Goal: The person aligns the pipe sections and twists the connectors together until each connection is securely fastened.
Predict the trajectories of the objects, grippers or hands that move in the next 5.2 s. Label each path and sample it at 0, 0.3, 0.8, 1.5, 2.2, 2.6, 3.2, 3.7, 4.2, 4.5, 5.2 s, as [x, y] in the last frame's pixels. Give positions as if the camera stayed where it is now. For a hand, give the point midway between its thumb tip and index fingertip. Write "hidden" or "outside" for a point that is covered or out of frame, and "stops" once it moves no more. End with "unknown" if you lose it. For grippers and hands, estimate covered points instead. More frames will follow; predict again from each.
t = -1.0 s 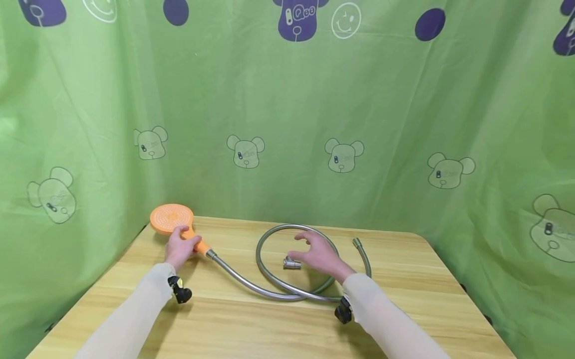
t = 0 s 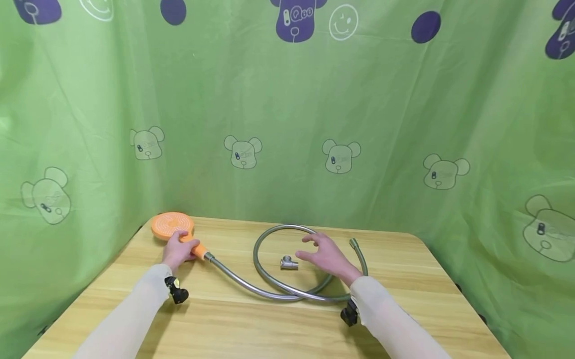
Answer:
left hand: [209, 236] [210, 237] [206, 237] [216, 229] [234, 229] [243, 232] [255, 236] [264, 239] [277, 241] [280, 243] [282, 245]
right hand: [313, 245] [315, 246] [318, 244] [324, 240] [341, 243] [350, 246] [367, 250] [376, 254] [376, 255] [375, 254] [372, 254]

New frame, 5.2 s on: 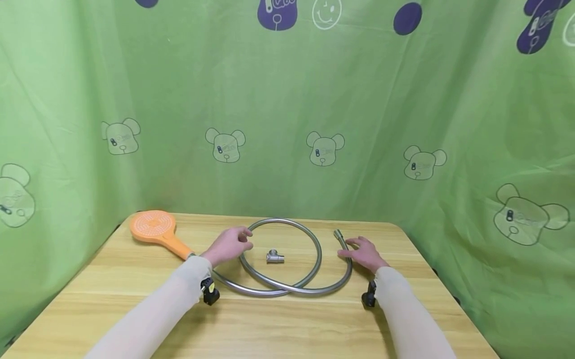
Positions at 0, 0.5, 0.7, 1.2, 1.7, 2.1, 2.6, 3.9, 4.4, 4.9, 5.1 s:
left hand: [268, 239] [271, 241] [269, 242] [270, 243] [267, 244] [264, 243] [264, 244] [266, 246] [267, 246] [272, 249] [276, 250]

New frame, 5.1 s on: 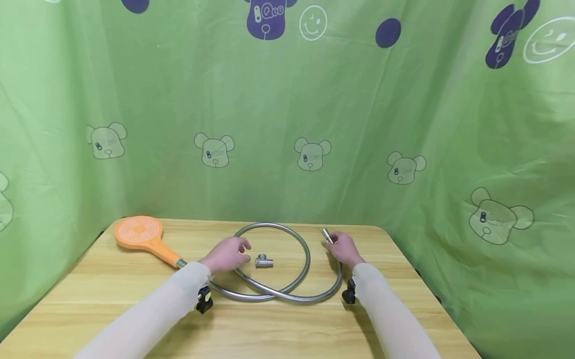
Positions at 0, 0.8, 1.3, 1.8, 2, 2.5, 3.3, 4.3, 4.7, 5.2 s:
flexible metal shower hose: [270, 292] [270, 293] [270, 297] [269, 307] stops
small metal valve connector: [263, 261] [263, 261] [263, 261] [265, 262] [266, 261] [267, 260] [268, 259] [272, 246] [271, 238] [269, 237]
left hand: [266, 253] [272, 255] [274, 258] [276, 262] [276, 260] [282, 258] [284, 258] [290, 246] [287, 238] [285, 238]
right hand: [339, 241] [331, 234] [323, 234] [317, 238] [316, 239] [312, 242] [310, 242] [308, 241] [303, 240] [298, 240]

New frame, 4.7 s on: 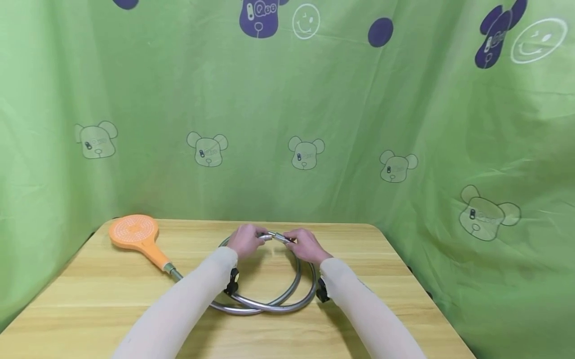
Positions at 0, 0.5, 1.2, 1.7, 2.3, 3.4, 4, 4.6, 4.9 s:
flexible metal shower hose: [262, 307] [263, 306] [262, 306] [262, 306] [262, 306] [263, 314] [262, 316] [263, 321] [263, 321]

